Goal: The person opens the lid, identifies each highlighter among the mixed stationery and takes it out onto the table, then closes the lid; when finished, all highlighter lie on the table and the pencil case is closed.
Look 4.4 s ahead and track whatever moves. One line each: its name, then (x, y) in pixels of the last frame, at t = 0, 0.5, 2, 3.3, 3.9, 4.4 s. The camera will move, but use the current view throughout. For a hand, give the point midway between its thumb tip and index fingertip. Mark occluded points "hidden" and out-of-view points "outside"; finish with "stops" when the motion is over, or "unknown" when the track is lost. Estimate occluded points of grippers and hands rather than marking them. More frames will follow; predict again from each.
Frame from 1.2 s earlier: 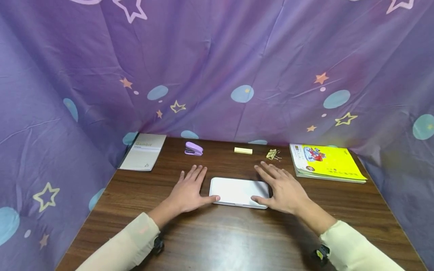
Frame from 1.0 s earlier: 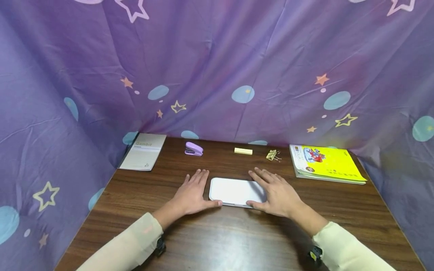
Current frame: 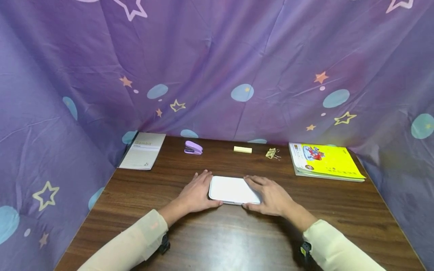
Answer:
right hand: (250, 189) (250, 189) (253, 177) (258, 184) stops

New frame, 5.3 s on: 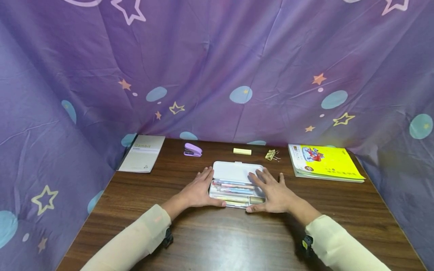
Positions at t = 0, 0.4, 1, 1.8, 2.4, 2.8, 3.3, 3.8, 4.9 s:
yellow highlighter: (233, 199) (233, 199) (229, 198) (247, 187) (281, 183) (290, 183) stops
right hand: (253, 188) (238, 194) (235, 199) (256, 186) (289, 181) (295, 181) (296, 181) (289, 180) (241, 190)

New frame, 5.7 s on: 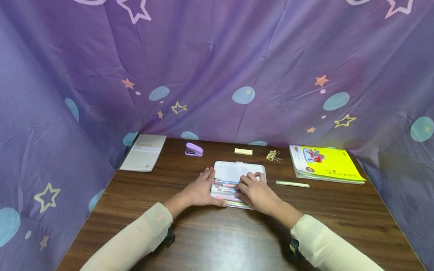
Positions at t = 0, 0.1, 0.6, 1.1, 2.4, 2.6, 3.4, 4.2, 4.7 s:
blue highlighter: (234, 190) (234, 190) (240, 187) (253, 186) (291, 184) (292, 186) stops
right hand: (242, 191) (242, 190) (247, 187) (259, 185) (295, 184) (296, 185) (296, 186) (286, 184) (260, 184)

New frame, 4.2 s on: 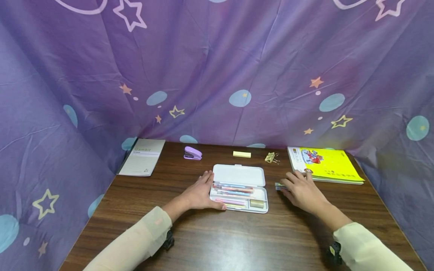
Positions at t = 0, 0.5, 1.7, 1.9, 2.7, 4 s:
pink-orange highlighter: (236, 190) (236, 190) (235, 190) (235, 190) (237, 189) (265, 184)
right hand: (285, 185) (259, 186) (243, 190) (241, 190) (244, 187) (272, 184)

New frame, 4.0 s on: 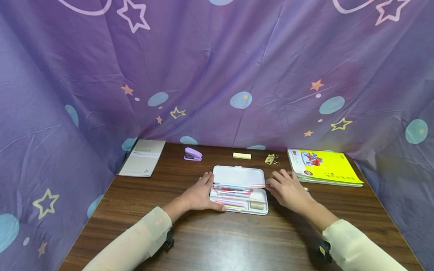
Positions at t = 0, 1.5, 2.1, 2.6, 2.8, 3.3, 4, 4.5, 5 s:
pink-orange highlighter: (265, 186) (290, 194) (290, 194) (291, 194) (288, 195) (291, 195) (295, 195) stops
right hand: (272, 185) (295, 193) (296, 194) (296, 193) (294, 192) (274, 186) (244, 187) (238, 187) (236, 188)

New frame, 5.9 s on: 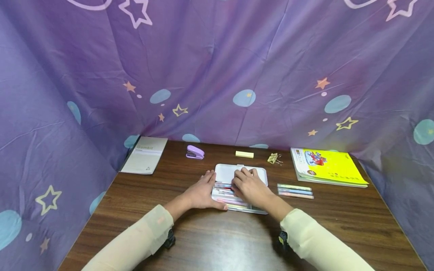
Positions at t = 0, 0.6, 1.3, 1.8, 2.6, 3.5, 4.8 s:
lavender-blue highlighter: (233, 185) (241, 185) (261, 185) (273, 188) (290, 193) (294, 198) (289, 197)
right hand: (238, 185) (246, 185) (268, 184) (279, 187) (298, 194) (301, 196) (294, 193)

